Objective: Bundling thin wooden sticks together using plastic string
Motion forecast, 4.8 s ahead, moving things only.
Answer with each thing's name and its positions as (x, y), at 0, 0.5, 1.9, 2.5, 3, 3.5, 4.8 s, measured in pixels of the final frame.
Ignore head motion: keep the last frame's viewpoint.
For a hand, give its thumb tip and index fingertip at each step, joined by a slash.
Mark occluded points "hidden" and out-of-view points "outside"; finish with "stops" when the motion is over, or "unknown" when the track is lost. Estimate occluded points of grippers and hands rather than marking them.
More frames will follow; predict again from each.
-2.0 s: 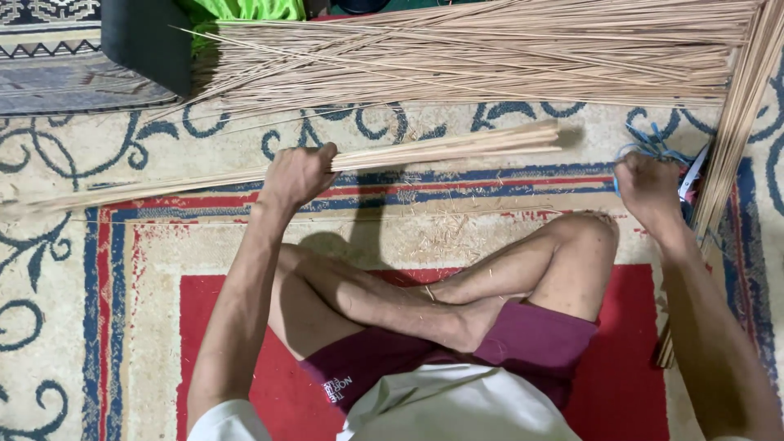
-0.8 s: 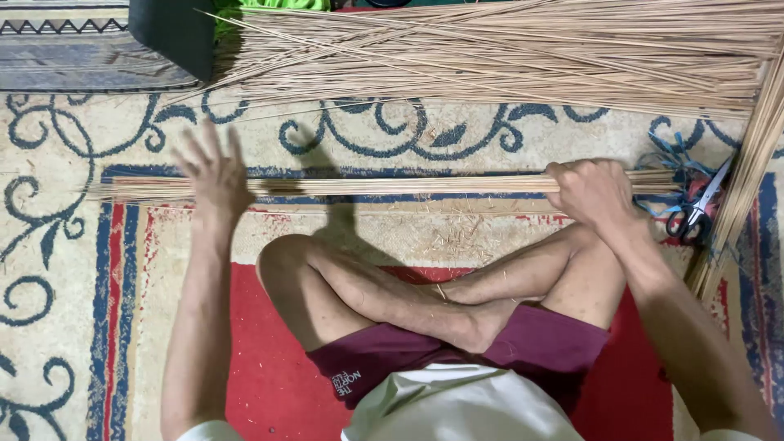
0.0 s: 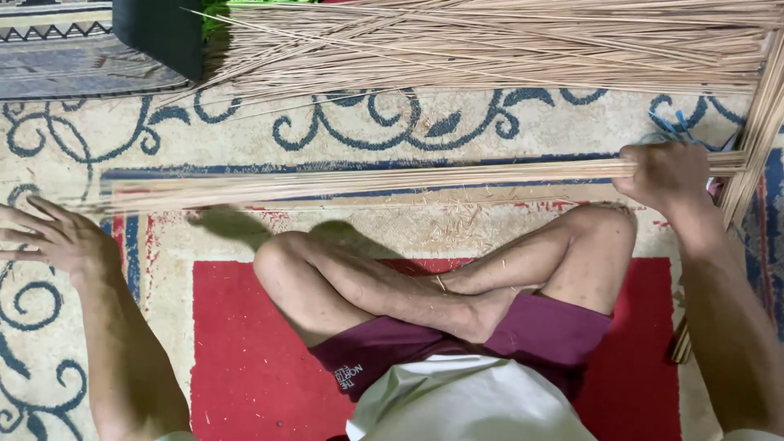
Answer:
bundle of thin wooden sticks: (435, 178) (426, 188) (450, 188) (459, 192) (451, 185) (445, 180) (441, 166)
left hand: (88, 241)/(23, 198) (394, 202)/(387, 188) (401, 218)/(397, 203) (389, 245)/(391, 258) (367, 265)/(364, 267) (413, 189)/(428, 219) (413, 223)/(397, 207)
right hand: (641, 169)/(649, 183) (598, 174)/(597, 169) (506, 206)/(514, 211) (508, 203)/(513, 199) (508, 198)/(512, 197) (506, 194)/(509, 192) (514, 183)/(544, 180)

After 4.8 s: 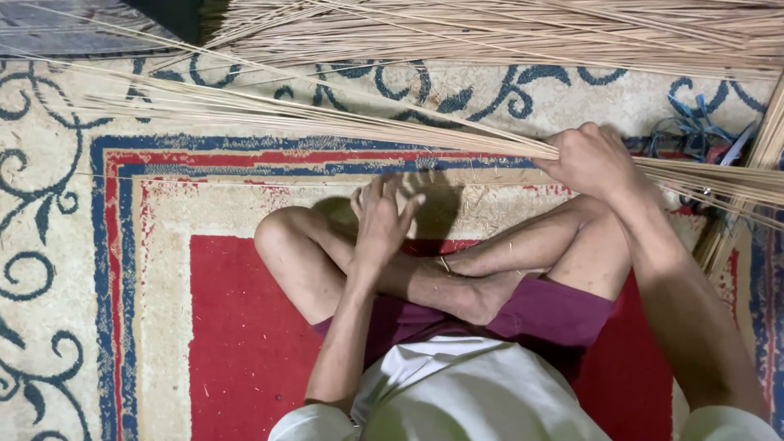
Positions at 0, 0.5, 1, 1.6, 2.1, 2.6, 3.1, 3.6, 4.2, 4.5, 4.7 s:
bundle of thin wooden sticks: (453, 141) (452, 146) (449, 131) (450, 143) (448, 144) (447, 149) (444, 155) (447, 137) (446, 151) (449, 151) (446, 163)
left hand: (422, 199)/(405, 182) (445, 175)/(462, 196) (434, 177)/(402, 146) (423, 174)/(424, 190) (439, 187)/(400, 150) (379, 174)/(397, 191) (459, 176)/(442, 139) (380, 173)/(327, 160) (422, 196)/(435, 223) (437, 195)/(414, 154) (462, 176)/(459, 176)
right hand: (529, 162)/(560, 161) (511, 173)/(525, 167) (508, 170)/(528, 168) (504, 179)/(517, 163) (507, 177)/(520, 171) (508, 177)/(527, 182) (496, 182)/(514, 187) (511, 174)/(534, 183) (499, 179)/(521, 184) (494, 180)/(516, 184) (488, 187)/(509, 190)

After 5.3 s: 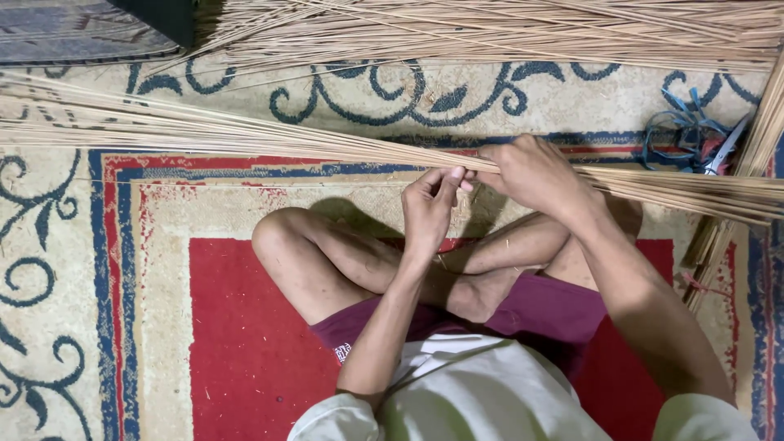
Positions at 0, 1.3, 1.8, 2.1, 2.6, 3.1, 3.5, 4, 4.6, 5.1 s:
bundle of thin wooden sticks: (441, 159) (448, 166) (455, 174) (449, 172) (390, 194) (343, 183) (323, 188) (302, 184) (290, 180) (305, 189)
left hand: (460, 168)/(471, 175) (388, 167)/(415, 150) (409, 188)/(413, 178) (291, 193)/(285, 183) (454, 188)/(465, 174) (387, 170)/(392, 165) (403, 184)/(394, 169) (465, 187)/(468, 177) (444, 183)/(441, 185) (470, 198)/(462, 210)
right hand: (475, 181)/(479, 168) (559, 157)/(559, 138) (532, 182)/(530, 169) (548, 182)/(545, 166) (523, 201)/(528, 184) (685, 136)/(680, 141) (561, 179)/(579, 106) (529, 190)/(536, 172) (540, 208)/(541, 164) (704, 126)/(604, 82)

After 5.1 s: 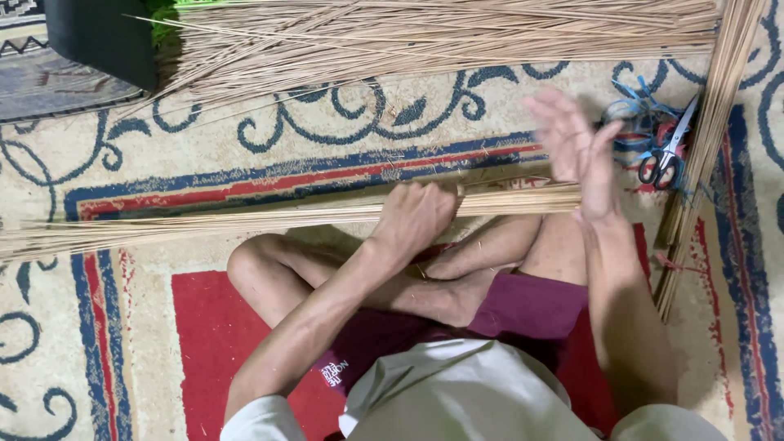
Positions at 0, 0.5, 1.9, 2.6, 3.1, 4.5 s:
bundle of thin wooden sticks: (276, 220) (274, 225) (260, 256) (268, 199) (274, 213) (265, 235)
left hand: (437, 209)/(432, 221) (426, 223)/(418, 228) (457, 224)/(465, 211) (445, 217)/(436, 210) (433, 212)/(433, 203) (425, 222)/(403, 221)
right hand: (625, 121)/(539, 87) (659, 146)/(577, 106) (516, 226)/(539, 215) (507, 224)/(517, 220) (491, 233)/(508, 199) (726, 121)/(641, 95)

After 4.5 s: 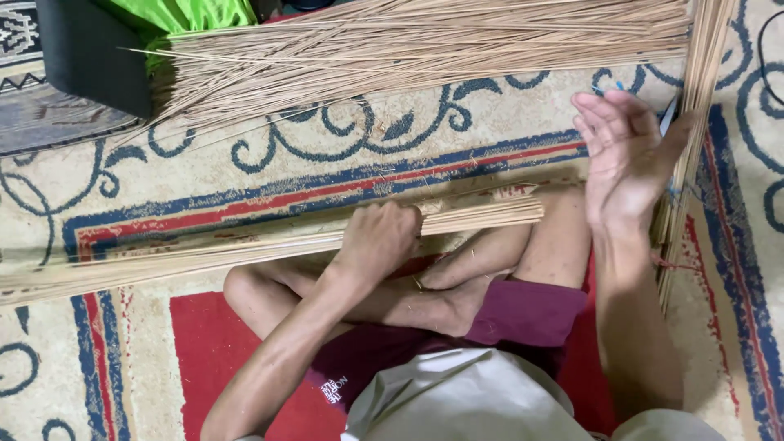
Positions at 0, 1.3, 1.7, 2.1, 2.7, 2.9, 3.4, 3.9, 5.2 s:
bundle of thin wooden sticks: (257, 250) (261, 258) (259, 253) (257, 239) (268, 255) (274, 254) (277, 256) (273, 257) (273, 268)
left hand: (416, 231)/(394, 231) (429, 245)/(423, 233) (440, 243)/(433, 231) (428, 235)/(421, 239) (429, 236)/(419, 240) (431, 245)/(426, 247) (436, 247)/(427, 248) (446, 223)/(433, 241) (441, 241)/(437, 216)
right hand: (694, 123)/(613, 102) (502, 230)/(527, 225) (505, 229)/(529, 222) (492, 243)/(500, 227) (655, 154)/(566, 112) (622, 170)/(546, 130) (642, 177)/(548, 126) (612, 176)/(505, 154) (505, 233)/(530, 229)

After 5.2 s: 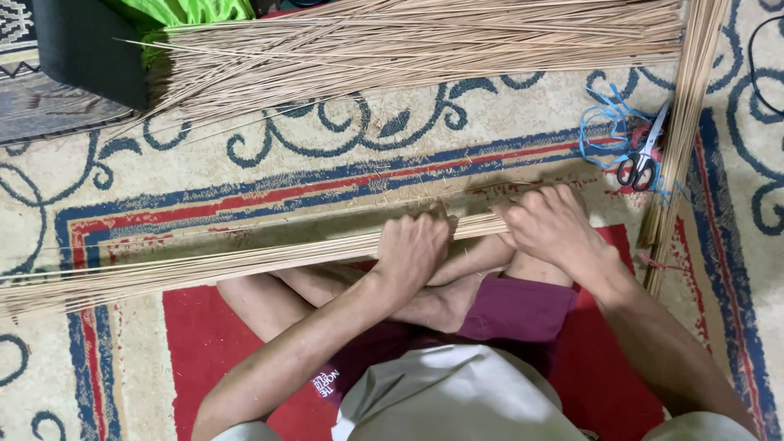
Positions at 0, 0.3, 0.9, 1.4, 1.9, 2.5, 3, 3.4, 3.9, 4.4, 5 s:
bundle of thin wooden sticks: (270, 260) (270, 276) (267, 249) (271, 258) (276, 262) (285, 259) (286, 259) (251, 249) (260, 229) (264, 233) (272, 230)
left hand: (438, 235)/(434, 211) (441, 247)/(430, 244) (428, 242)/(417, 242) (429, 223)/(423, 246) (438, 232)/(433, 253) (447, 235)/(441, 252) (443, 226)/(437, 253) (416, 213)/(411, 216) (423, 204)/(419, 209) (440, 223)/(426, 212) (442, 229)/(431, 223)
right hand: (501, 228)/(525, 225) (496, 236)/(518, 225) (498, 253)/(485, 179) (613, 169)/(547, 105) (677, 159)/(637, 83) (670, 158)/(602, 88) (624, 174)/(610, 86) (484, 214)/(484, 182) (498, 203)/(517, 190) (603, 130)/(530, 93) (582, 139)/(518, 107)

